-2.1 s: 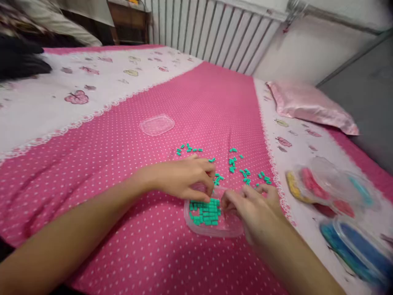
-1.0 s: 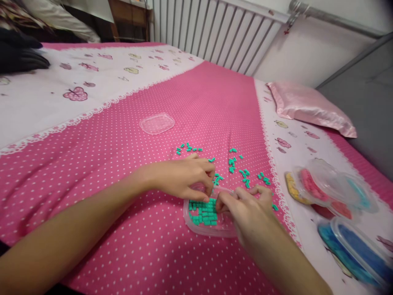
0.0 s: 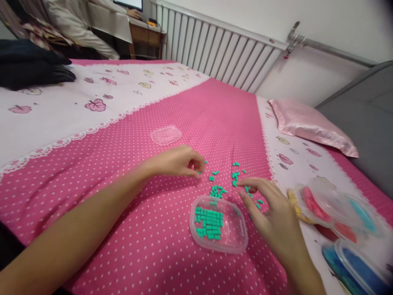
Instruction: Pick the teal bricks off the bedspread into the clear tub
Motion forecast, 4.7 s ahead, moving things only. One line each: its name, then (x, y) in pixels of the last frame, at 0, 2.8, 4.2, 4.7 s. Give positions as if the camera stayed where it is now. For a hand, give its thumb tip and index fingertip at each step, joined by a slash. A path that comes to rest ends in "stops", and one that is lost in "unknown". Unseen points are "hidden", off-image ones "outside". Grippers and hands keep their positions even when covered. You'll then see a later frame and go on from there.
clear plastic tub: (219, 225) (213, 214) (219, 218) (219, 218)
left hand: (199, 179)/(200, 178) (218, 207)/(213, 204) (212, 175)/(213, 176) (217, 185)/(216, 185)

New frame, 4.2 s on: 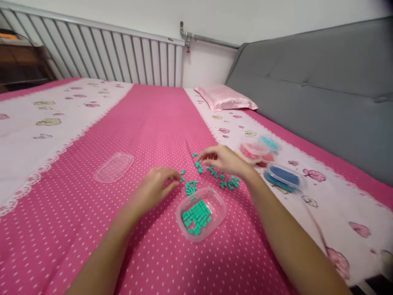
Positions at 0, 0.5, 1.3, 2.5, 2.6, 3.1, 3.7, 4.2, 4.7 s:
left hand: (181, 183)/(182, 184) (190, 187)/(190, 188) (189, 190)/(191, 194) (198, 195)/(193, 202) (199, 196)/(193, 202) (198, 195)/(193, 201) stops
right hand: (202, 164)/(198, 164) (198, 186)/(195, 185) (216, 196)/(216, 201) (219, 193)/(216, 200) (219, 196)/(218, 201) (215, 199)/(215, 199) (222, 197)/(222, 203) (215, 192)/(215, 195) (211, 191)/(214, 196)

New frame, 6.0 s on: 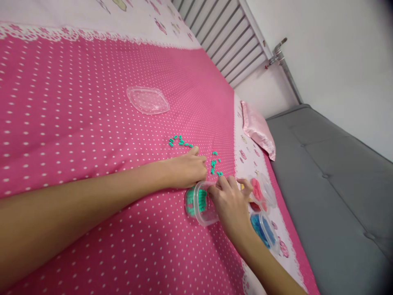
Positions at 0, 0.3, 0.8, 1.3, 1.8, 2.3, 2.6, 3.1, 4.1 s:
clear plastic tub: (206, 203) (206, 203) (206, 203) (206, 203) (206, 203) (206, 203) (206, 203) (206, 203) (202, 222)
small teal brick: hidden hidden hidden hidden hidden (240, 179) (231, 184) (211, 199) hidden
left hand: (201, 182)/(192, 183) (200, 181)/(192, 183) (202, 183)/(192, 183) (202, 183)/(192, 183) (208, 171)/(208, 172) (240, 181)/(244, 171) (236, 186)/(236, 178) (216, 179)/(215, 174) (200, 201)/(205, 196)
right hand: (215, 188)/(211, 194) (213, 189)/(211, 194) (210, 189)/(210, 193) (214, 187)/(212, 194) (243, 167)/(236, 166) (241, 182)/(239, 178) (235, 187)/(234, 187) (216, 198)/(218, 200) (206, 198)/(203, 193)

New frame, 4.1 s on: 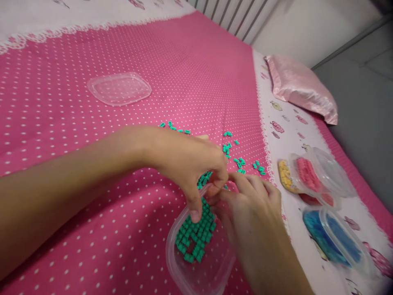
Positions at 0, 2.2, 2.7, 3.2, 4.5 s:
right hand: (216, 198)/(210, 193) (222, 248)/(217, 267) (259, 175)/(242, 179) (244, 173)/(229, 173) (228, 245)/(214, 240)

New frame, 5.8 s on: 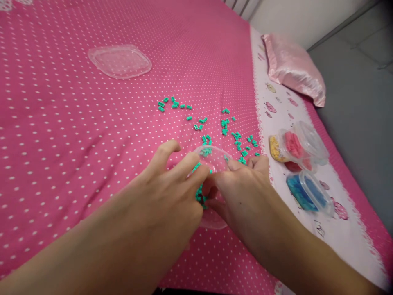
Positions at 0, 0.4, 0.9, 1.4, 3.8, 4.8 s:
right hand: (209, 190)/(211, 204) (208, 189)/(210, 202) (213, 186)/(210, 197) (216, 186)/(209, 196) (227, 186)/(217, 195) (231, 189)/(213, 189)

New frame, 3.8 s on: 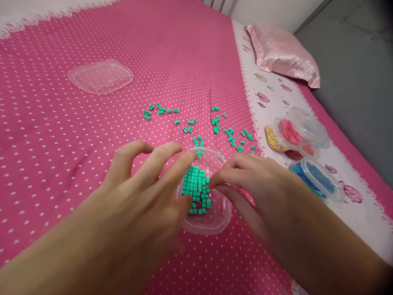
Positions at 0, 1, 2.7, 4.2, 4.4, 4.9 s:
left hand: (180, 213)/(185, 198) (175, 225)/(175, 196) (169, 208)/(176, 207) (166, 206)/(188, 209) (166, 209)/(185, 207) (173, 223)/(193, 207)
right hand: (220, 188)/(211, 198) (223, 191)/(208, 193) (186, 198)/(190, 193) (232, 196)/(204, 208) (256, 200)/(229, 196) (248, 198)/(241, 181)

